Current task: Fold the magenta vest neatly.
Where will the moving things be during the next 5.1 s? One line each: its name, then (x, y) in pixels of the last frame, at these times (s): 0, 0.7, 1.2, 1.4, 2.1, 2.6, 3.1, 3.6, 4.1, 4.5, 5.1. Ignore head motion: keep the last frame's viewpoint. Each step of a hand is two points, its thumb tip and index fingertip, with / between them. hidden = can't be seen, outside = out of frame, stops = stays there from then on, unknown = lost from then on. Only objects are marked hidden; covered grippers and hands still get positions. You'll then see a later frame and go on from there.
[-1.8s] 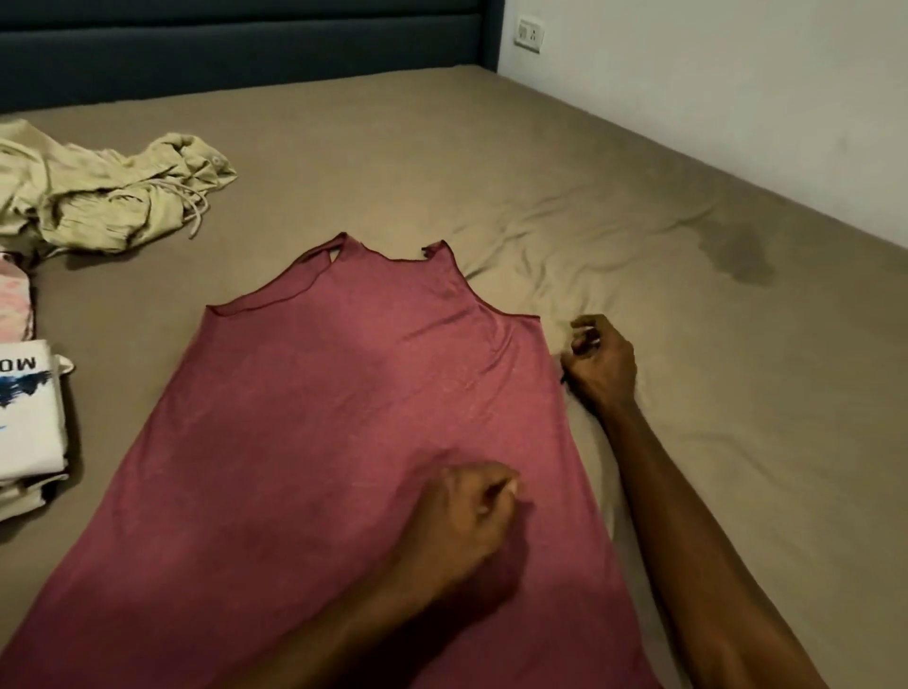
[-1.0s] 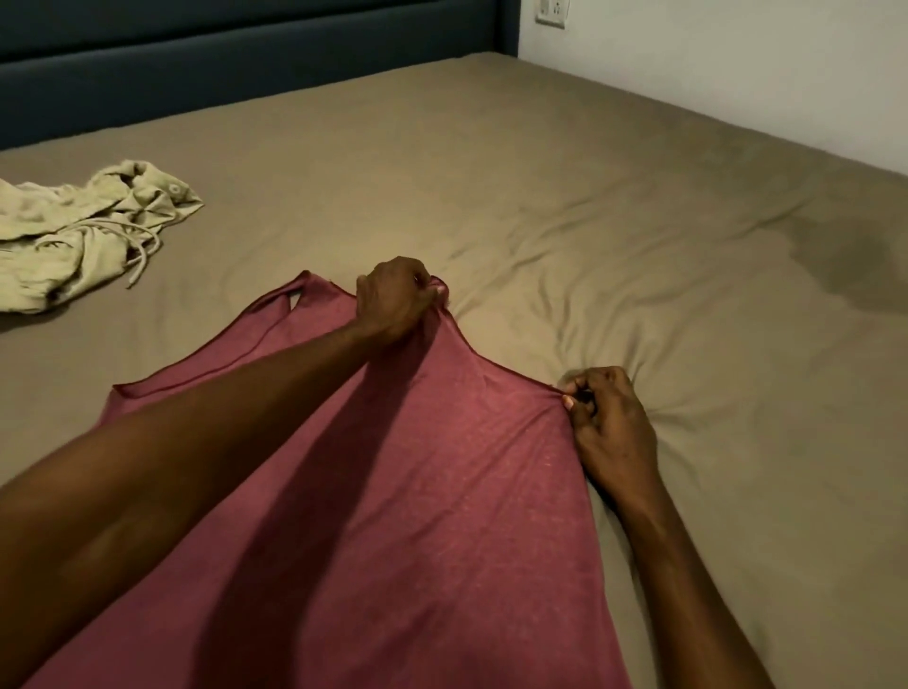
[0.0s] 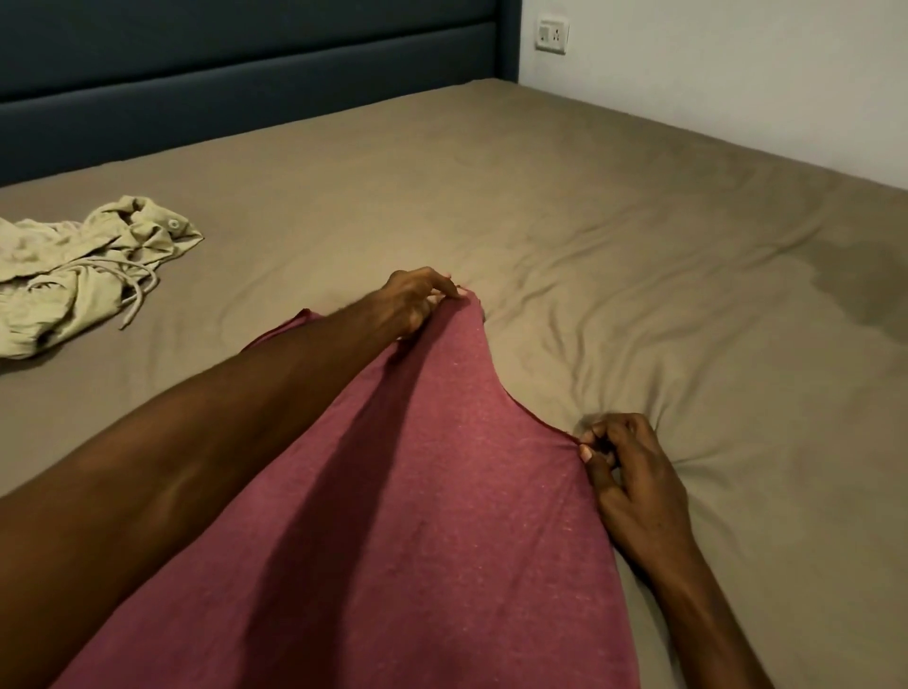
magenta vest: (404, 540) (426, 520) (364, 547) (307, 577) (348, 500) (344, 488) (308, 494) (210, 539) (196, 522) (201, 536) outside
left hand: (461, 299)/(454, 290) (475, 311)/(487, 296) (343, 301)/(347, 289) (247, 368)/(246, 352) (309, 307)/(301, 316) (296, 297)/(295, 305) (283, 293)/(275, 296) (153, 451)/(147, 443) (83, 427)/(87, 427) (99, 429)/(87, 431) (32, 499)/(19, 420)
right hand: (586, 448)/(582, 447) (583, 447)/(597, 457) (589, 440)/(588, 426) (574, 416)/(583, 423) (489, 312)/(489, 313) (434, 345)/(456, 320) (431, 344)/(464, 315) (322, 338)/(344, 320) (274, 337)/(278, 313) (266, 335)/(288, 308) (154, 424)/(209, 382)

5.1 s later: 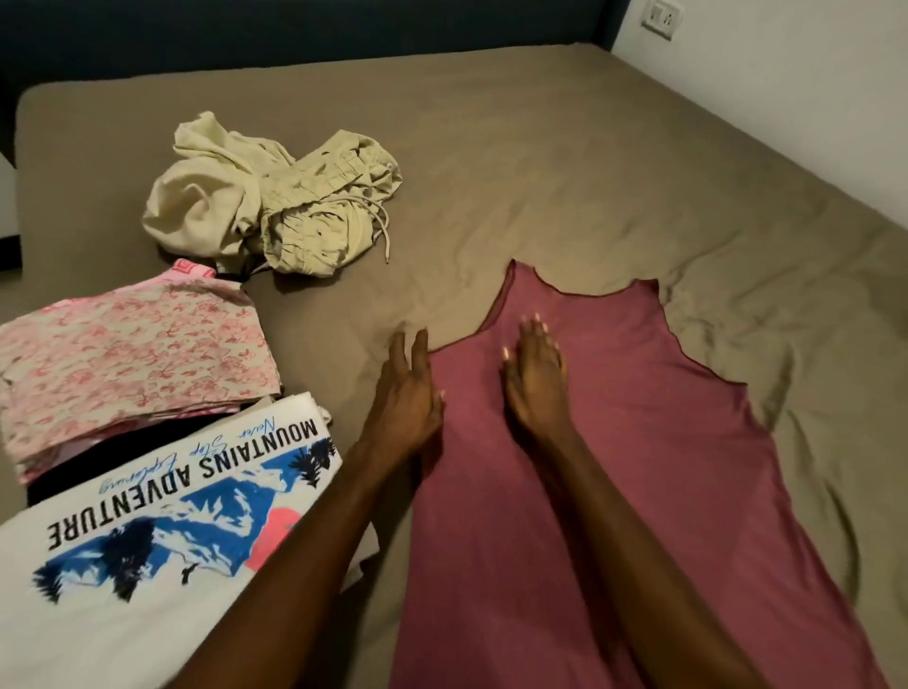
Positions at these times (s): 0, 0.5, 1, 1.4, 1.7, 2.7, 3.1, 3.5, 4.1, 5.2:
magenta vest: (596, 504) (617, 553) (611, 576) (619, 586) (627, 598) (643, 646) (627, 563) (611, 535) (687, 537) (734, 611)
left hand: (442, 392)/(419, 336) (425, 606)/(407, 622) (436, 635)/(398, 670) outside outside outside outside outside outside outside
right hand: (512, 351)/(528, 325) (636, 588)/(665, 538) (843, 684)/outside outside outside (662, 630)/(655, 595) (411, 405)/(438, 389) (436, 373)/(437, 365) (529, 333)/(527, 332) (632, 534)/(649, 513)

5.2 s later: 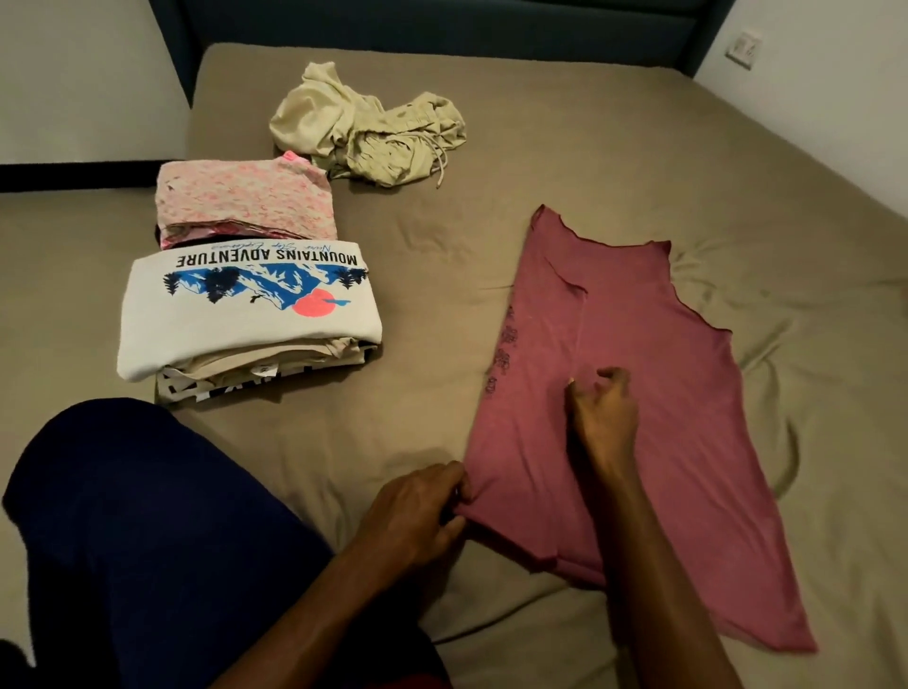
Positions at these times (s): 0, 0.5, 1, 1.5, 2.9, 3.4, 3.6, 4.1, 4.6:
magenta vest: (638, 426) (616, 424) (618, 427) (631, 410) (607, 432) (593, 419) (590, 414) (598, 422) (574, 421)
left hand: (467, 521)/(467, 495) (453, 544)/(459, 519) (512, 518)/(513, 486) (574, 498)/(559, 430) (771, 550)/(741, 571) (704, 522)/(709, 514) (703, 549)/(678, 532) (642, 571)/(634, 542) (574, 545)/(563, 536)
right hand: (576, 379)/(598, 376) (543, 532)/(581, 476) (588, 476)/(587, 463) (584, 311)/(587, 321) (748, 607)/(734, 579) (708, 360)/(717, 353) (720, 360)/(717, 349) (691, 334)/(697, 297) (611, 379)/(632, 354)

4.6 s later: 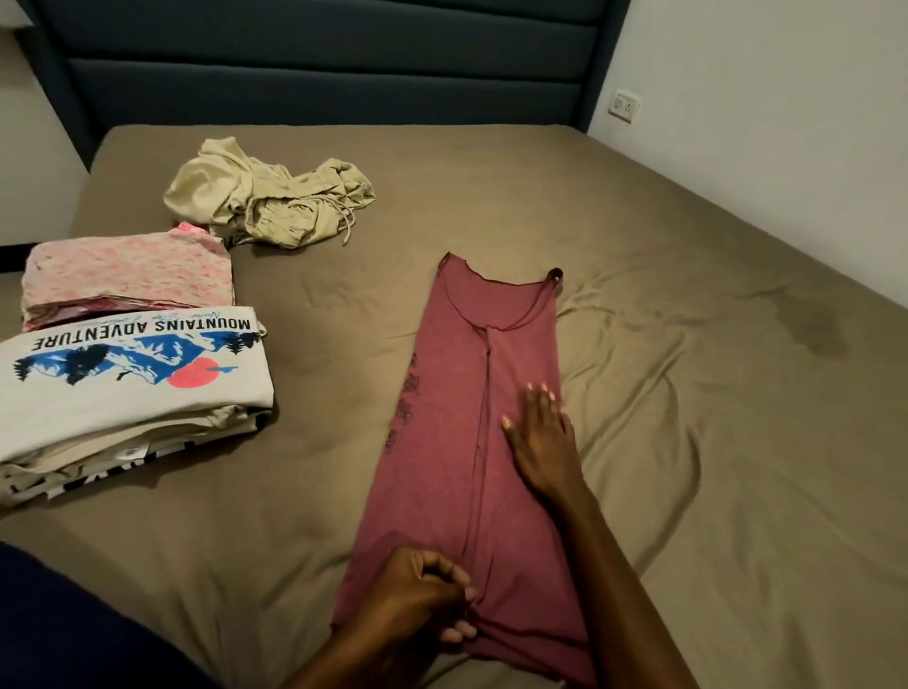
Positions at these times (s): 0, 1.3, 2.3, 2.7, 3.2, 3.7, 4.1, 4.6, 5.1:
magenta vest: (475, 462) (469, 464) (483, 374) (461, 404) (415, 505) (415, 506) (418, 506) (421, 503) (445, 461)
left hand: (478, 598)/(468, 590) (337, 584)/(393, 546) (437, 410)/(432, 423) (381, 448)/(388, 459) (306, 566)/(315, 582) (335, 483)/(322, 461) (332, 461)/(326, 474) (342, 436)/(341, 432) (421, 323)/(417, 323)
right hand: (510, 414)/(533, 386) (589, 614)/(587, 579) (555, 419)/(552, 433) (554, 482)/(542, 500) (524, 639)/(509, 665) (490, 565)/(524, 530) (502, 502)/(524, 497) (527, 442)/(546, 479) (525, 375)/(532, 349)

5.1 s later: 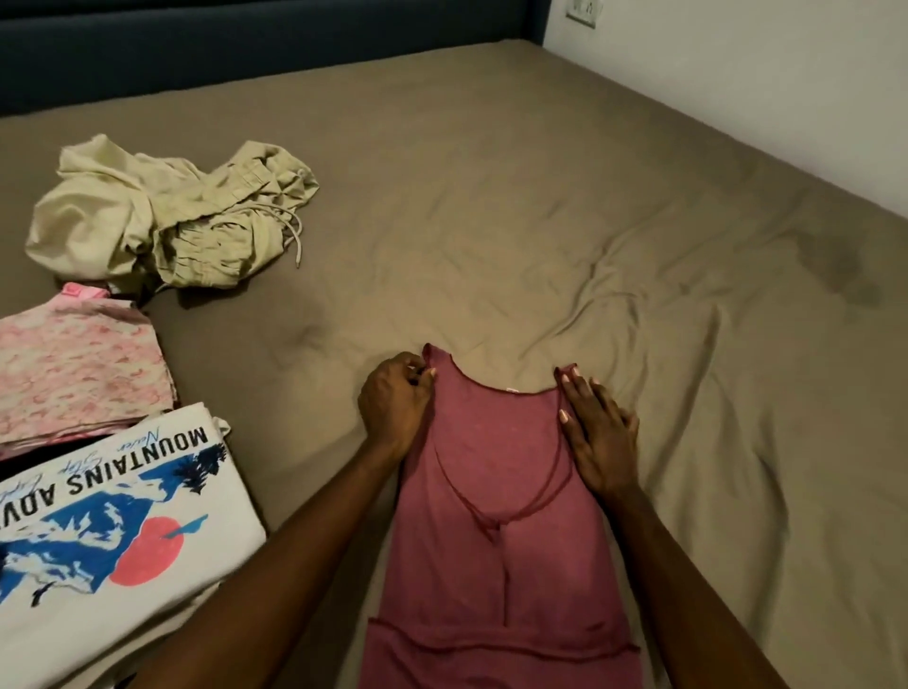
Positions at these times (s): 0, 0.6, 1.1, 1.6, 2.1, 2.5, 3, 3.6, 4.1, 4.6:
magenta vest: (497, 547) (498, 521) (498, 526) (500, 539) (502, 599) (503, 633) (505, 647) (508, 651) (522, 597) (502, 436)
left hand: (428, 371)/(422, 369) (442, 350)/(428, 345) (442, 334)/(432, 320) (454, 380)/(457, 338) (456, 398)/(433, 352) outside/(353, 644) outside/(386, 668) outside (377, 604)/(406, 604) (433, 430)/(443, 434)
right hand: (564, 413)/(565, 376) (561, 413)/(569, 373) (561, 412)/(569, 372) (560, 412)/(568, 372) (568, 394)/(566, 365) (670, 642)/(668, 594) outside outside (663, 640)/(638, 649) (585, 447)/(575, 456)

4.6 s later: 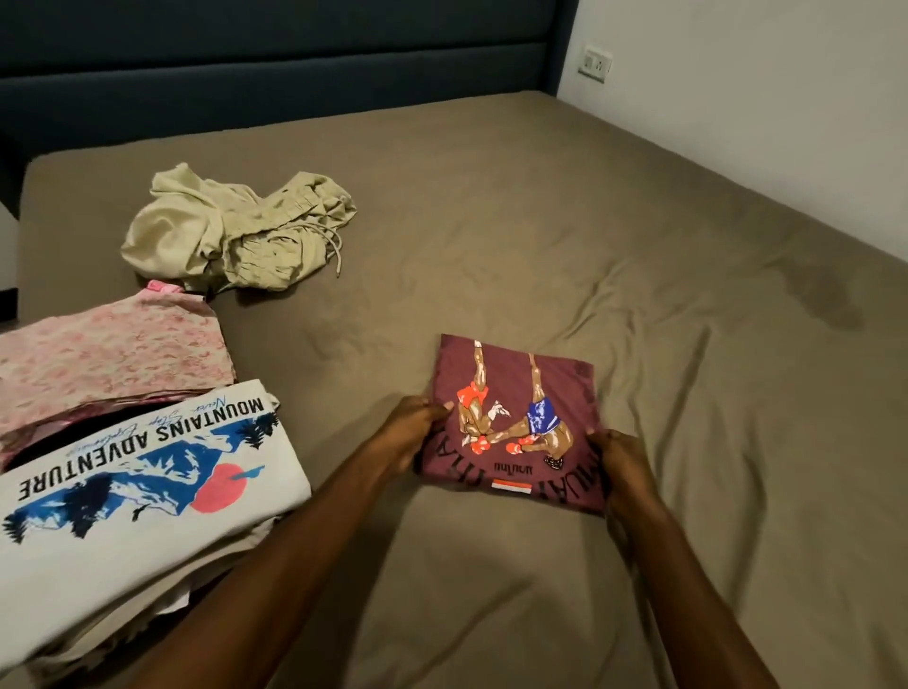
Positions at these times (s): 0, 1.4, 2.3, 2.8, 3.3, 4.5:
magenta vest: (511, 423) (490, 628) (445, 583) (118, 496) (128, 497) (165, 508)
left hand: (451, 413)/(460, 418) (401, 589)/(371, 593) (365, 531)/(380, 519) outside outside (159, 414)/(149, 406)
right hand: (585, 437)/(576, 446) (598, 621)/(617, 626) (523, 556)/(511, 521) (220, 431)/(205, 415) (228, 428)/(213, 422) (231, 382)/(242, 368)

